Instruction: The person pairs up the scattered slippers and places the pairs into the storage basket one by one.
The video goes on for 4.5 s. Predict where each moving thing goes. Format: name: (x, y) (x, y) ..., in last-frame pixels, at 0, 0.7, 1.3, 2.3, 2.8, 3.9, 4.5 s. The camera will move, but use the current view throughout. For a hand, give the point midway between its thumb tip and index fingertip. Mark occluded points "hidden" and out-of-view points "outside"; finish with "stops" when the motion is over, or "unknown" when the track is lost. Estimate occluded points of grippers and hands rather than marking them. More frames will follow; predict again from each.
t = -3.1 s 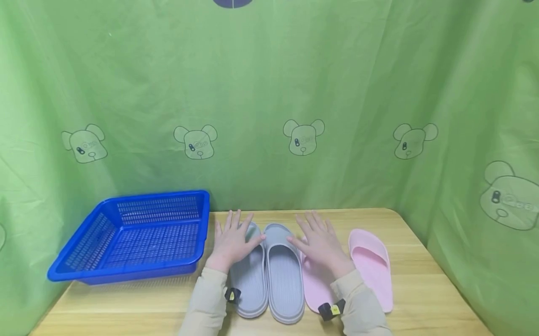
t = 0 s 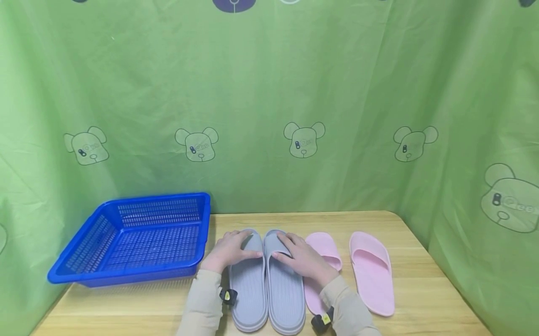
gray slipper: (248, 280) (248, 281) (248, 276) (248, 264) (248, 259) (244, 249) (244, 243)
gray slipper: (285, 281) (285, 282) (286, 277) (292, 264) (294, 255) (306, 243) (310, 236)
left hand: (271, 240) (272, 243) (272, 240) (264, 228) (260, 224) (252, 216) (250, 213)
right hand: (289, 241) (289, 240) (292, 235) (301, 226) (309, 222) (325, 212) (331, 208)

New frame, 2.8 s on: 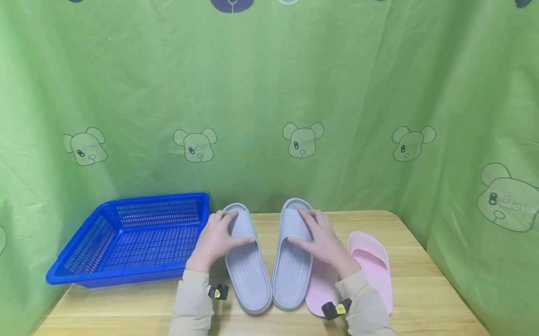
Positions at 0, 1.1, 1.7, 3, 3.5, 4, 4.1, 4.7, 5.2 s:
gray slipper: (247, 259) (243, 249) (243, 244) (240, 234) (239, 231) (238, 227) (238, 227) (239, 224) (243, 224)
gray slipper: (293, 255) (304, 242) (309, 236) (322, 216) stops
left hand: (259, 224) (251, 216) (249, 213) (245, 209) (243, 206) stops
right hand: (307, 221) (324, 212) (329, 208) (354, 197) stops

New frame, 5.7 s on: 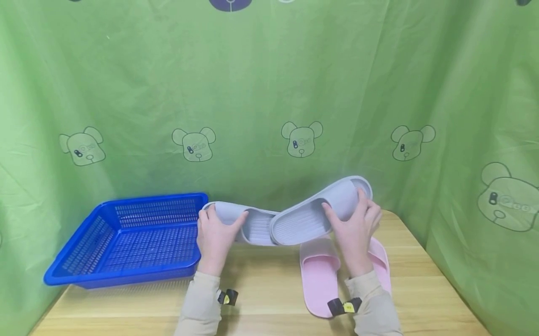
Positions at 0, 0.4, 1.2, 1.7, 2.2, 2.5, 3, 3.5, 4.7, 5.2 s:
gray slipper: (247, 226) (250, 228) (253, 232) (253, 234) (254, 234) (254, 235) (251, 237) (248, 238) stops
gray slipper: (320, 212) (320, 213) (318, 216) (317, 217) (316, 217) (312, 219) (308, 221) (303, 221) (299, 225) (294, 225)
left hand: (244, 207) (246, 209) (251, 213) stops
right hand: (354, 195) (353, 196) (349, 197) (345, 198) (344, 199) (341, 200) (336, 200) (334, 201) (328, 207) (320, 210)

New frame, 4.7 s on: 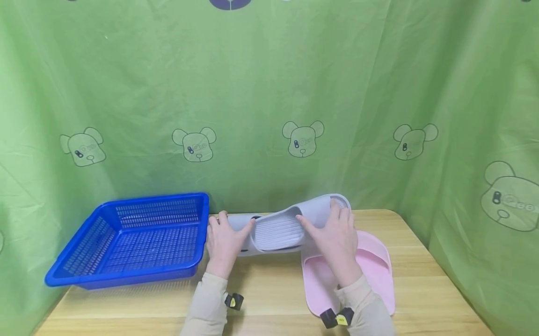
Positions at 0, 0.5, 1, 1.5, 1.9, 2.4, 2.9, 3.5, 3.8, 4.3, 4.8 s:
gray slipper: (300, 225) (295, 225) (292, 223) (289, 221) (288, 221) (292, 227) (294, 229) (296, 230) (296, 231) stops
right hand: (329, 208) (322, 211) (321, 209) (322, 210) (325, 215) (315, 223) (316, 224) (316, 223) (315, 223) (312, 225) (310, 226)

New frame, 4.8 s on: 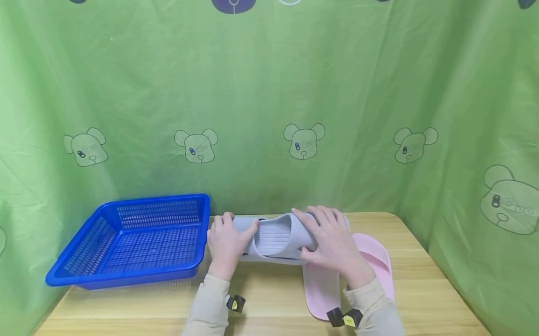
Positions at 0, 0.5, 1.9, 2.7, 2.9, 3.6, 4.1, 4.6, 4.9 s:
gray slipper: (250, 245) (250, 243) (252, 245) (252, 245) (253, 244) (262, 232) (263, 227) stops
left hand: (259, 221) (259, 220) (260, 221) (261, 222) (262, 221) (269, 219) (270, 219) (272, 220) (272, 223)
right hand: (310, 227) (309, 227) (303, 230) (300, 231) (301, 231) (311, 227) (314, 225) (318, 224) (319, 224)

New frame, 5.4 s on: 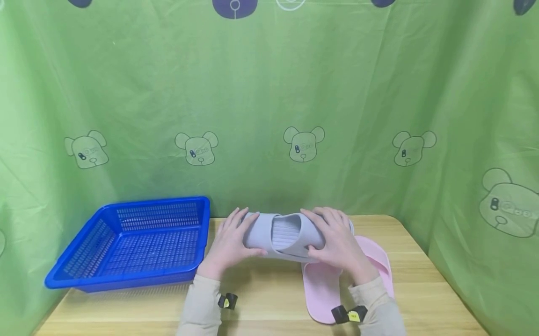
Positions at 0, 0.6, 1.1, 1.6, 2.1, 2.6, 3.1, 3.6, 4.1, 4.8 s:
gray slipper: (264, 234) (266, 243) (267, 245) (268, 244) (271, 244) (269, 243) (272, 242) (270, 239) (265, 237) (252, 231)
gray slipper: (301, 237) (303, 240) (304, 240) (304, 240) (304, 239) (301, 238) (302, 238) (300, 233) (296, 229) (284, 221)
left hand: (275, 231) (277, 239) (280, 243) (281, 242) (284, 242) (283, 241) (284, 240) (283, 238) (277, 236) (265, 231)

